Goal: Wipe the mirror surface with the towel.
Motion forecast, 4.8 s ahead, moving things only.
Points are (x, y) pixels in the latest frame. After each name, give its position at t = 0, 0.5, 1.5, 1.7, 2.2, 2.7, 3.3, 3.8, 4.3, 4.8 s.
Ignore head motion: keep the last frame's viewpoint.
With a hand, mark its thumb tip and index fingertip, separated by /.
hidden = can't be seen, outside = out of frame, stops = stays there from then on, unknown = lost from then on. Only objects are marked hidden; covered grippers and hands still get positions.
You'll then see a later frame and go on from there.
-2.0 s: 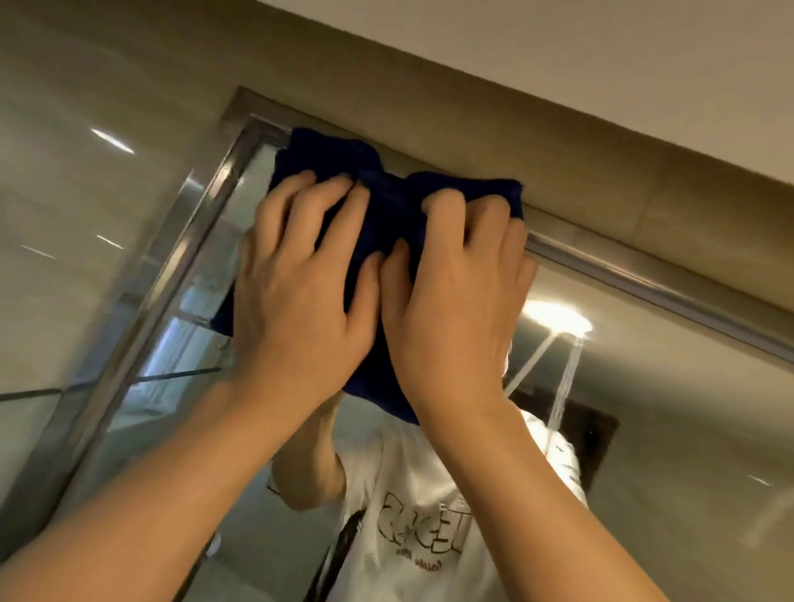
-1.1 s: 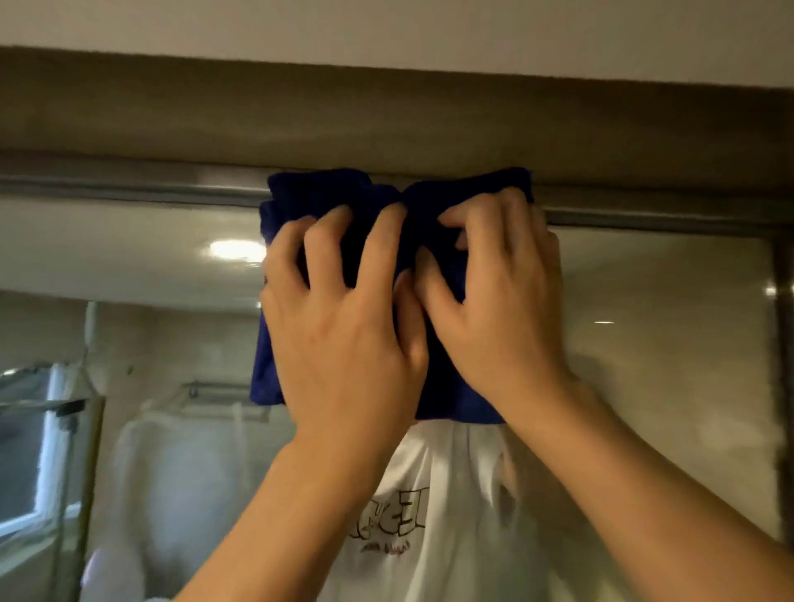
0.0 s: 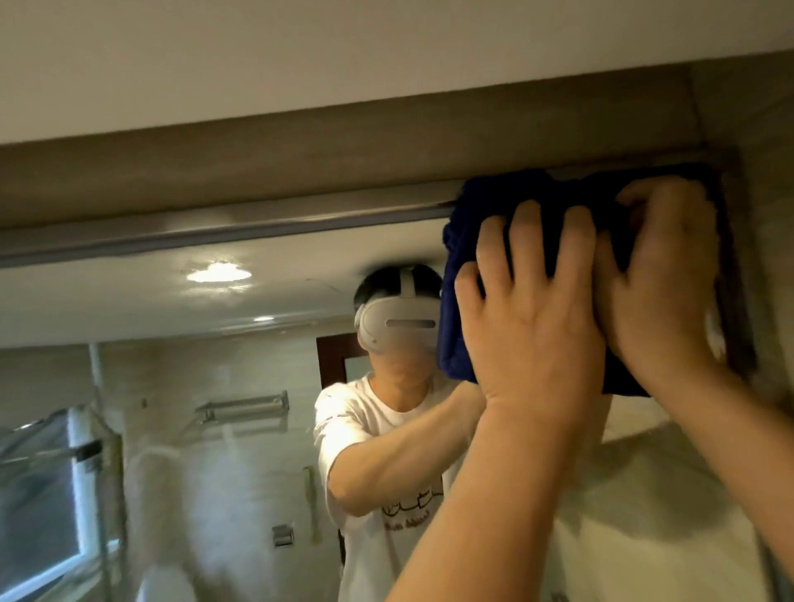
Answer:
blue towel: (583, 279) (307, 314) outside outside outside (92, 433) (508, 362) (631, 352) (575, 412) (362, 452)
left hand: (572, 259)/(557, 220) (281, 294)/(275, 262) outside outside outside (42, 428)/(5, 366) (468, 351)/(436, 297) (597, 342)/(562, 285) (527, 406)/(493, 341) (315, 447)/(279, 384)
right hand: (600, 229)/(619, 207) (306, 257)/(337, 237) outside outside outside (107, 382)/(142, 360) (535, 314)/(553, 291) (667, 308)/(682, 287) (598, 362)/(616, 338) (385, 404)/(405, 377)

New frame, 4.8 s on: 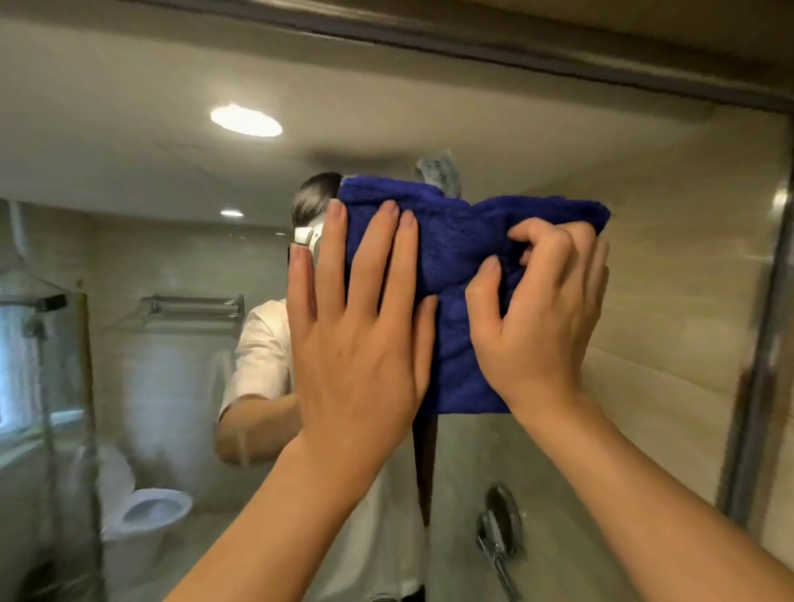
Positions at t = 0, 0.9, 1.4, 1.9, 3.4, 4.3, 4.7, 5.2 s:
blue towel: (465, 295) outside outside outside outside (65, 342) (441, 346) (673, 370)
left hand: (418, 284)/(393, 214) outside outside outside outside (17, 344)/outside (412, 345)/(374, 280) (663, 359)/(620, 309)
right hand: (493, 255)/(519, 231) outside outside outside outside (102, 303)/(140, 275) (474, 323)/(496, 302) (698, 345)/(715, 329)

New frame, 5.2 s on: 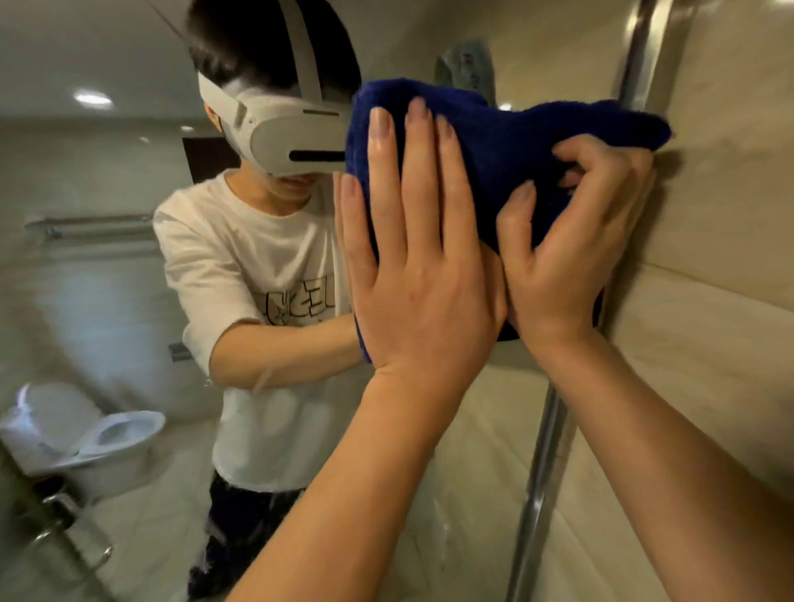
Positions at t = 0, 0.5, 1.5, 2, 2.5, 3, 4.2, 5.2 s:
blue towel: (496, 213) (492, 240) outside outside outside outside outside (499, 313)
left hand: (476, 198)/(423, 132) (441, 234)/(409, 161) outside outside unknown
right hand: (530, 178)/(556, 154) (520, 201)/(548, 180) outside outside outside outside outside (529, 289)/(553, 264)

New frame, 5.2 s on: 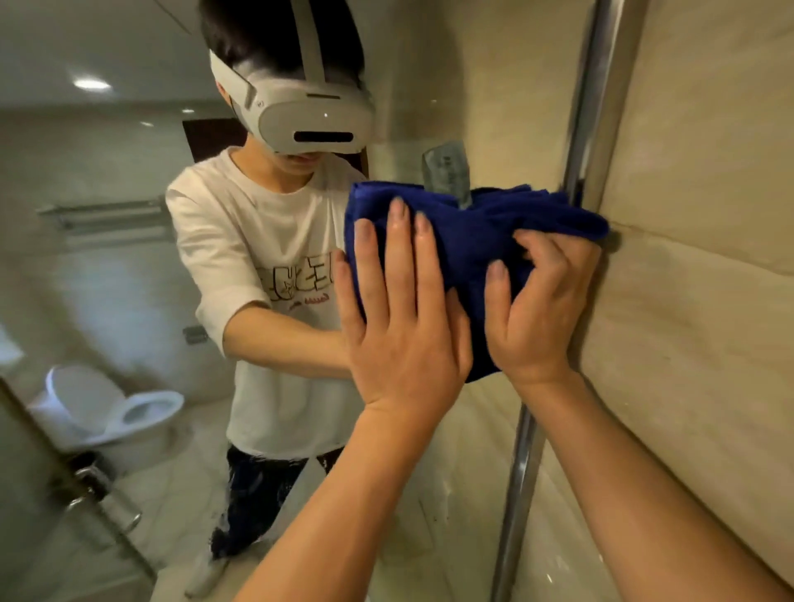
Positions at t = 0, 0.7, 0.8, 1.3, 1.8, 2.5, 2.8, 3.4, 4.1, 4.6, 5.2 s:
blue towel: (471, 276) (473, 283) (466, 285) (436, 318) (288, 360) outside outside outside outside outside (154, 462)
left hand: (439, 283)/(403, 219) (465, 253)/(482, 301) (460, 262)/(473, 312) (403, 326)/(420, 346) (238, 359)/(266, 402) outside outside outside outside outside (115, 458)/(137, 495)
right hand: (501, 251)/(523, 225) (500, 254)/(520, 279) (495, 260)/(515, 282) (481, 271)/(475, 310) (338, 319)/(339, 361) outside outside outside outside outside (213, 438)/(188, 473)

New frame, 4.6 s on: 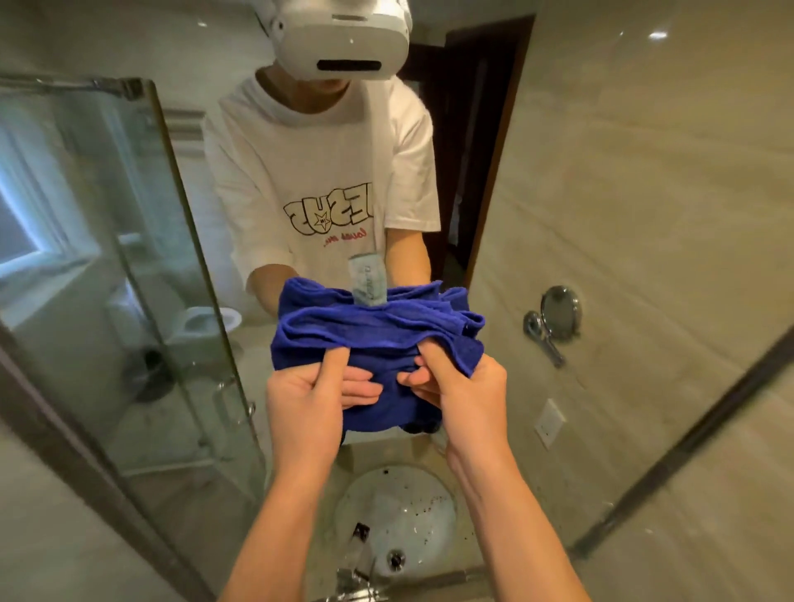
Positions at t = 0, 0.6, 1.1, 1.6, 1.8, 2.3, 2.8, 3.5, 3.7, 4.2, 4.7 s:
blue towel: (375, 350) (598, 327) (758, 312) (775, 329) (771, 335) (718, 354) (568, 367) (318, 398) (242, 411) (174, 432) (213, 452)
left hand: (337, 344)/(367, 373) (559, 321)/(589, 348) (736, 307)/(754, 335) (766, 327)/(778, 354) (756, 335)/(772, 359) (706, 354)/(727, 375) (542, 377)/(561, 391) (285, 407)/(290, 423) (201, 424)/(211, 440) (132, 445)/(154, 457) (179, 464)/(189, 471)
right hand: (420, 344)/(417, 361) (630, 318)/(646, 336) (792, 299)/outside outside outside (742, 351)/(745, 367) (600, 368)/(605, 376) (359, 404)/(348, 415) (281, 418)/(275, 424) (215, 434)/(208, 440) (253, 454)/(253, 460)

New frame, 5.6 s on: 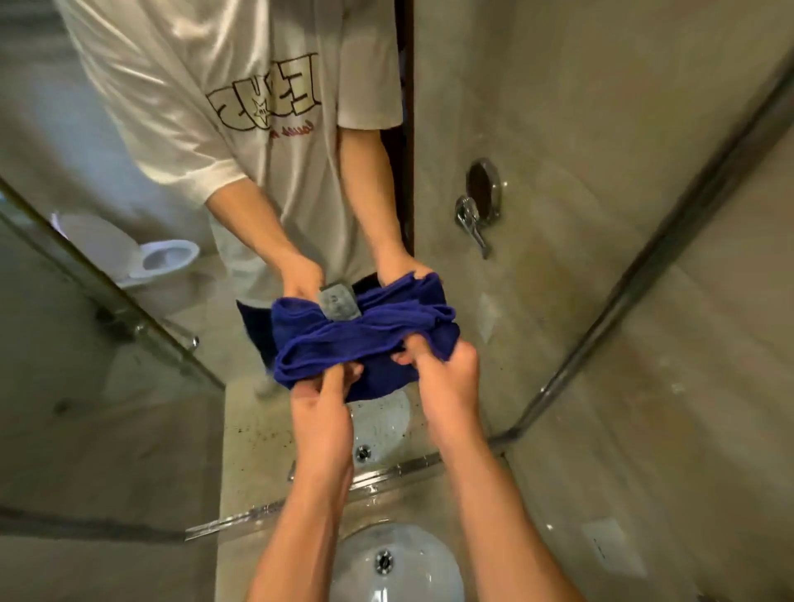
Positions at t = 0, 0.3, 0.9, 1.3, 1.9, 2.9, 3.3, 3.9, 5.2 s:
blue towel: (365, 338) (541, 289) (584, 286) (419, 333) (207, 389) outside outside outside outside
left hand: (346, 362)/(351, 354) (522, 317)/(542, 308) (557, 309)/(569, 310) (399, 358)/(413, 359) (175, 414)/(183, 411) outside outside outside outside
right hand: (408, 337)/(406, 342) (572, 288)/(578, 291) (611, 281)/(624, 279) (449, 334)/(454, 337) (250, 389)/(247, 396) outside outside outside outside

